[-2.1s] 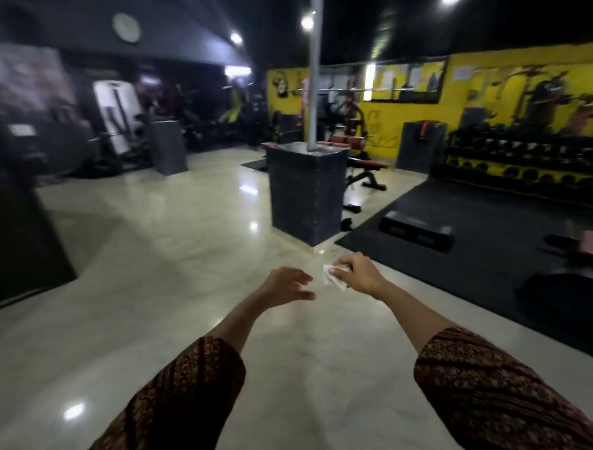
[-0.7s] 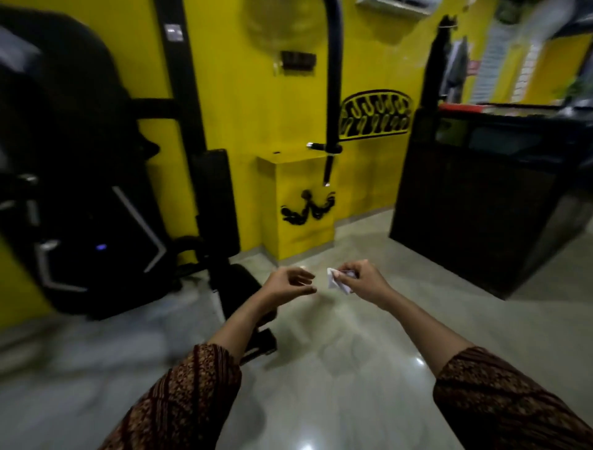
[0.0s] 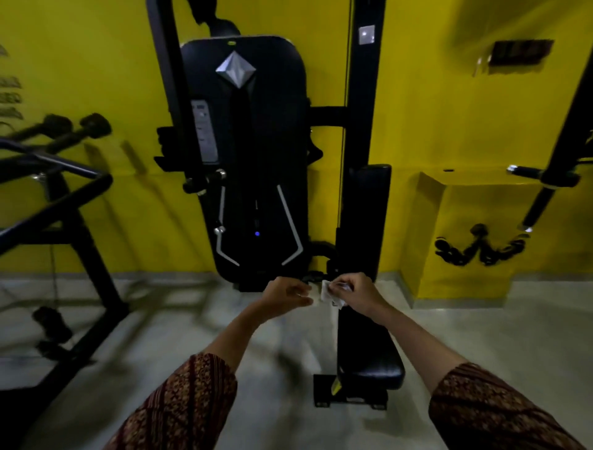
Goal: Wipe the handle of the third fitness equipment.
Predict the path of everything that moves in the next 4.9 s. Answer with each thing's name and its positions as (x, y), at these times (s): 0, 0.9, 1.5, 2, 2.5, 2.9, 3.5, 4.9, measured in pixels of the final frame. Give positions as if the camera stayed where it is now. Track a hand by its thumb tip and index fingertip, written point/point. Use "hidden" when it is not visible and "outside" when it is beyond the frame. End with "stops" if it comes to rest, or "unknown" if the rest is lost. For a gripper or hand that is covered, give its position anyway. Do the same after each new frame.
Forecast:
white wipe: (331, 292) (231, 208) (215, 195) (203, 201) (206, 205) (206, 195) (207, 201) (214, 206)
left hand: (307, 300)/(305, 288) (223, 218)/(218, 215) (191, 189)/(185, 191) (195, 187)/(185, 179) stops
right hand: (326, 282)/(328, 287) (230, 205)/(231, 210) (219, 190)/(216, 194) (206, 207)/(208, 196) (210, 215)/(206, 202) (208, 197)/(208, 190) (209, 209)/(206, 201) (217, 202)/(215, 204)

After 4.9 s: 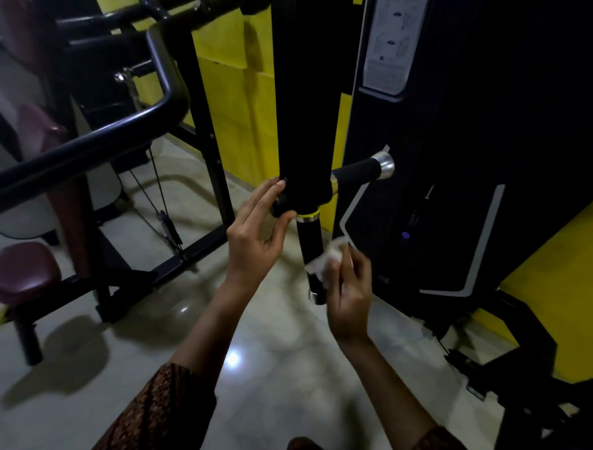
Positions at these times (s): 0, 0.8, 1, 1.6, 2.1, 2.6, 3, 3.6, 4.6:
white wipe: (327, 259) (307, 245) (297, 235) (339, 299) (310, 252) (322, 253) (311, 263) (306, 244) (317, 248)
right hand: (337, 259)/(337, 247) (307, 269)/(305, 245) (300, 255)/(295, 232) (343, 315)/(345, 286) (318, 255)/(315, 243) (334, 253)/(337, 236) (312, 277)/(321, 256) (308, 264)/(310, 241) (317, 260)/(317, 240)

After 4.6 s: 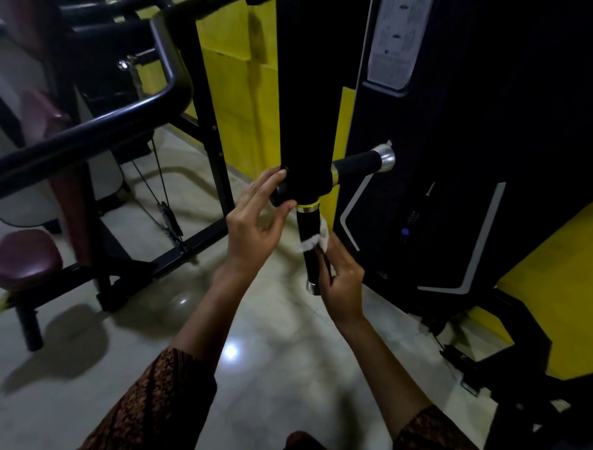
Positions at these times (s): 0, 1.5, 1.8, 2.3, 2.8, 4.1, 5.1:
white wipe: (317, 238) (345, 150) (371, 150) (377, 149) (357, 162) (396, 148) (397, 144)
left hand: (290, 199)/(277, 170) (309, 195)/(285, 135) (312, 195)/(289, 136) (312, 194)/(289, 135) (313, 196)/(290, 136) (313, 194)/(291, 136) (316, 192)/(292, 134)
right hand: (317, 250)/(317, 230) (348, 178)/(328, 161) (382, 173)/(372, 144) (383, 199)/(376, 160) (369, 172)/(350, 151) (421, 153)/(400, 125) (386, 154)/(378, 136)

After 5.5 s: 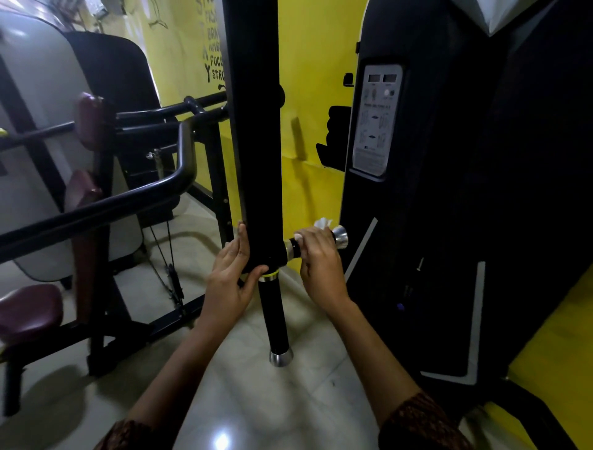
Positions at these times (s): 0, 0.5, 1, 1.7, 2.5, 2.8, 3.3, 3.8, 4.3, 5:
white wipe: (322, 225) (306, 238) (299, 240) (310, 228) (295, 248) (303, 250) (332, 235) (316, 236) (332, 257) (310, 220)
right hand: (305, 243)/(296, 238) (316, 263)/(303, 243) (310, 234)/(312, 223) (320, 248)/(304, 231) (313, 275)/(291, 250) (310, 273)/(297, 241) (344, 252)/(334, 226) (342, 243)/(322, 228) (342, 277)/(338, 246) (305, 237)/(301, 223)

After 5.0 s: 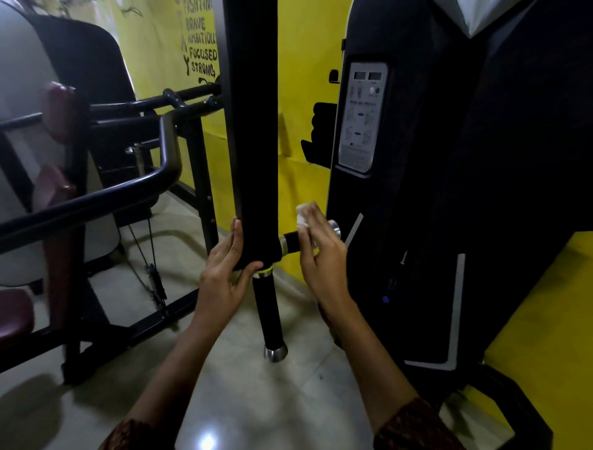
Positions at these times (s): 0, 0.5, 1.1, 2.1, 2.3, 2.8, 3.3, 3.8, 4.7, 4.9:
white wipe: (304, 215) (273, 294) (279, 327) (269, 306) (277, 343) (277, 316) (258, 280) (275, 356) (278, 363) (304, 334)
left hand: (259, 261)/(238, 216) (256, 262)/(236, 216) (256, 261)/(234, 217) (255, 260)/(232, 219) (256, 261)/(233, 219) (254, 261)/(230, 219) (255, 262)/(233, 219) (254, 261)/(232, 220) (256, 263)/(236, 217) (243, 284)/(239, 250)
right hand: (300, 232)/(295, 219) (280, 294)/(284, 278) (275, 349)/(271, 327) (275, 325)/(277, 302) (284, 351)/(279, 332) (277, 319)/(272, 307) (255, 309)/(248, 286) (282, 375)/(275, 354) (287, 364)/(276, 355) (315, 338)/(313, 321)

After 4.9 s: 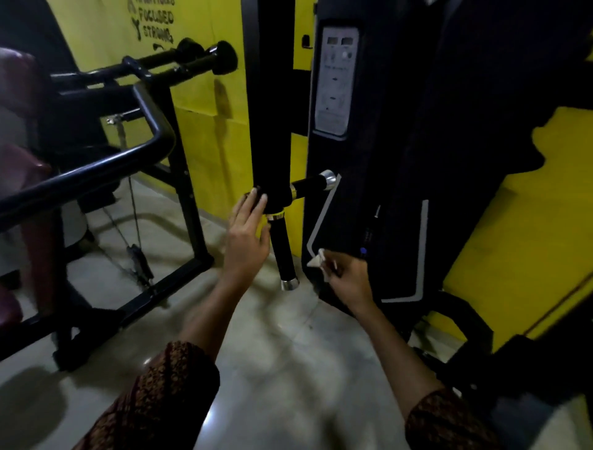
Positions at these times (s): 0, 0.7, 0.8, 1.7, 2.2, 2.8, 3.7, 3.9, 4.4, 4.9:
white wipe: (317, 260) outside outside hidden hidden hidden hidden hidden hidden hidden
left hand: (267, 222)/(261, 194) (467, 416)/(467, 371) outside/(543, 428) unknown
right hand: (326, 261)/(322, 249) outside outside unknown

